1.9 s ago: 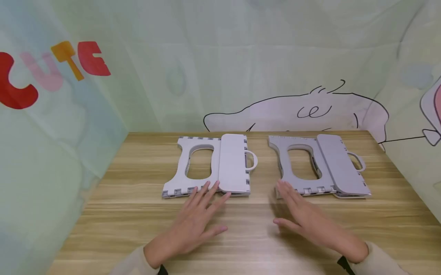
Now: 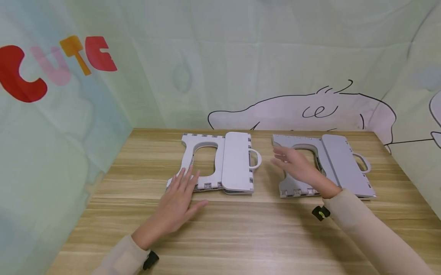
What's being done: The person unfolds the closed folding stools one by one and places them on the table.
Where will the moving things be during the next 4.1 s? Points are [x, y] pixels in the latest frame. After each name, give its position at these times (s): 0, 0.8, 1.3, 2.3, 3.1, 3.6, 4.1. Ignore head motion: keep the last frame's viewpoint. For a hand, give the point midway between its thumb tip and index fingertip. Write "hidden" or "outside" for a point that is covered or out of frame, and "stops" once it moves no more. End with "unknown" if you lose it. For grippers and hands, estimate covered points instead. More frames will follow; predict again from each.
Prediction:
left hand: [195, 185] [185, 183] [184, 184] unknown
right hand: [263, 152] [255, 152] [251, 156] [249, 156] [249, 155] [249, 153] [250, 149]

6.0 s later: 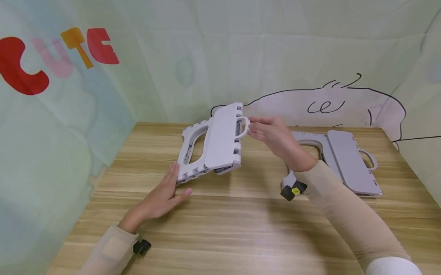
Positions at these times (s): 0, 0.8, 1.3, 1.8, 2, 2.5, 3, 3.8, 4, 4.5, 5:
light grey folding stool: [212, 144] [204, 139] [197, 138] [193, 135] [190, 134] [186, 133] [182, 132] [176, 132] [176, 132] [172, 132] [168, 132]
right hand: [240, 123] [229, 114] [214, 105] [205, 100] [202, 98] [194, 96] [186, 93] [175, 91] [174, 91] [166, 90] [160, 88]

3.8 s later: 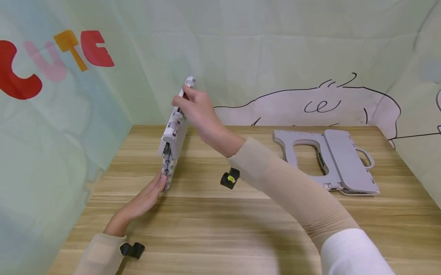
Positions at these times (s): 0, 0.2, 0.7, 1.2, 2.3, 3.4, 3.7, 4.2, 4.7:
light grey folding stool: [174, 134] [173, 134] [169, 135] [165, 135] [159, 135] [154, 135] stops
left hand: [159, 169] [158, 169] [153, 170] [153, 171] [150, 170] [147, 165] stops
right hand: [172, 93] [171, 93] [162, 92] [156, 90] [144, 87] [131, 93] [129, 93] [131, 90] [142, 88]

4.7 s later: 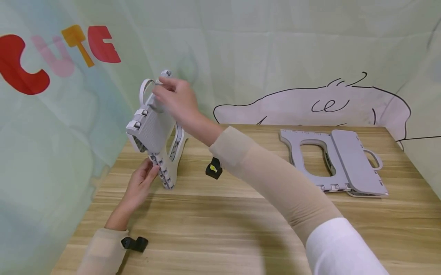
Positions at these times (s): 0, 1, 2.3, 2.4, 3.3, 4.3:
light grey folding stool: [158, 132] [160, 131] [159, 131] [159, 131] [162, 130] [169, 131]
right hand: [150, 85] [168, 146] [156, 165] [157, 165] [163, 166] [170, 167]

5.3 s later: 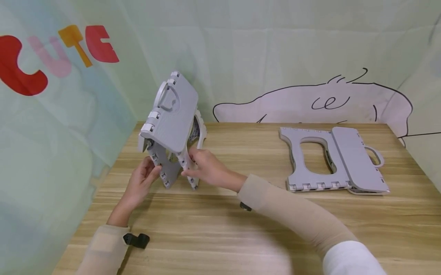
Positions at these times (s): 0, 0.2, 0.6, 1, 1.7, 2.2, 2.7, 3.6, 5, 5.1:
light grey folding stool: [172, 131] [173, 131] [174, 131] [176, 131] [178, 132] [179, 132] [180, 133] [183, 134] stops
right hand: [177, 167] [179, 167] [182, 168] [184, 168] [188, 168] [190, 167] [193, 169] [197, 168] stops

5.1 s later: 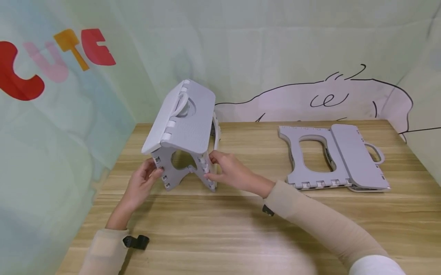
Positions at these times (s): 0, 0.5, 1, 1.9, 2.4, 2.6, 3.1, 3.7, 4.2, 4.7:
left hand: [154, 163] [134, 147] [127, 131] [161, 109] stops
right hand: [197, 168] [203, 154] [212, 133] [183, 107] [176, 104] [175, 106] stops

